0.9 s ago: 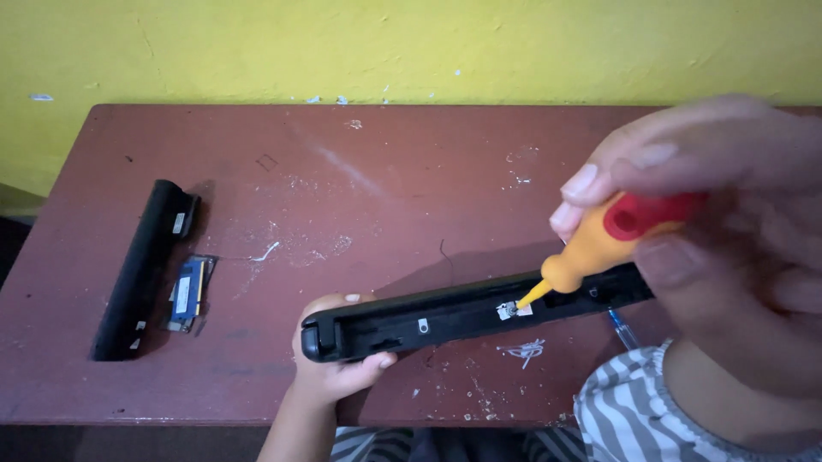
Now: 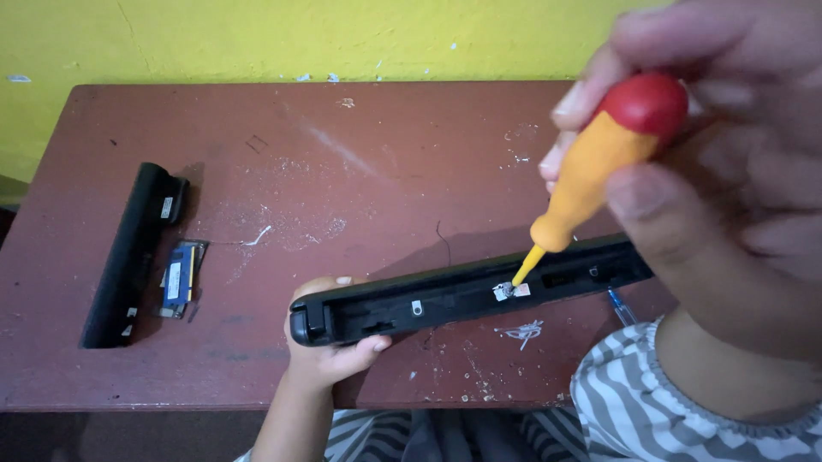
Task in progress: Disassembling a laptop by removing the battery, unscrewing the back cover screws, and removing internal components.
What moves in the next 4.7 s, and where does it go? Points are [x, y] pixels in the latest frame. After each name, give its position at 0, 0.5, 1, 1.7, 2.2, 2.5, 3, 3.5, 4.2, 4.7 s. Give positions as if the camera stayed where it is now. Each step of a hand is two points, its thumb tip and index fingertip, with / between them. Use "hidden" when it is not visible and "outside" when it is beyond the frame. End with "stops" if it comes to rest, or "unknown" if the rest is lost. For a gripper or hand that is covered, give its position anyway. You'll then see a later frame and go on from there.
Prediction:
black laptop: [478, 293] [474, 291] [469, 292] [470, 289] [469, 291] [469, 288] [466, 283] [454, 268] [451, 232] [453, 232]
yellow and red screwdriver: [597, 167] [589, 169] [586, 163] [589, 186] [583, 189] [616, 165] [675, 205] [722, 235] [664, 305] [620, 367]
left hand: [382, 341]/[341, 285] [379, 343]/[335, 285] [376, 343]/[335, 284] [378, 342]/[335, 283] [379, 342]/[334, 285] [377, 340]/[334, 285] [383, 334]/[344, 278] [377, 303]/[337, 257] [380, 216]/[334, 227] [385, 218]/[327, 238]
right hand: [635, 203]/[622, 127] [647, 201]/[635, 125] [664, 200]/[648, 125] [695, 198]/[674, 124] [721, 200]/[692, 124] [754, 182]/[719, 106] [581, 290]/[558, 275] [526, 247]/[508, 251] [635, 291]/[630, 288] [596, 356]/[588, 352]

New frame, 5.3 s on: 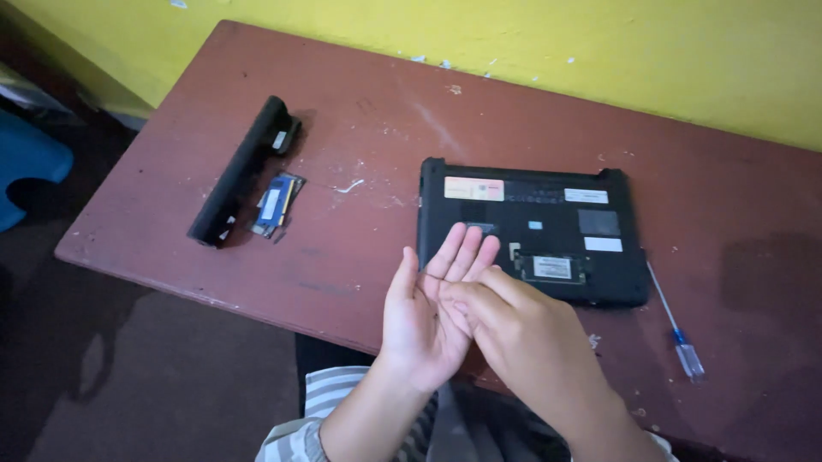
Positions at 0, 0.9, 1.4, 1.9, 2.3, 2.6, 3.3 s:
black laptop: [533, 234] [533, 234] [533, 234] [531, 237] [519, 238] [531, 231] [587, 251]
yellow and red screwdriver: hidden hidden hidden [775, 366] [591, 294] [622, 298] [818, 286]
left hand: [410, 248]/[463, 229] [308, 146]/[300, 167] [294, 138]/[269, 164] [479, 203]/[423, 143] [482, 220]/[440, 179] [487, 217]/[439, 160] [493, 264]/[460, 184]

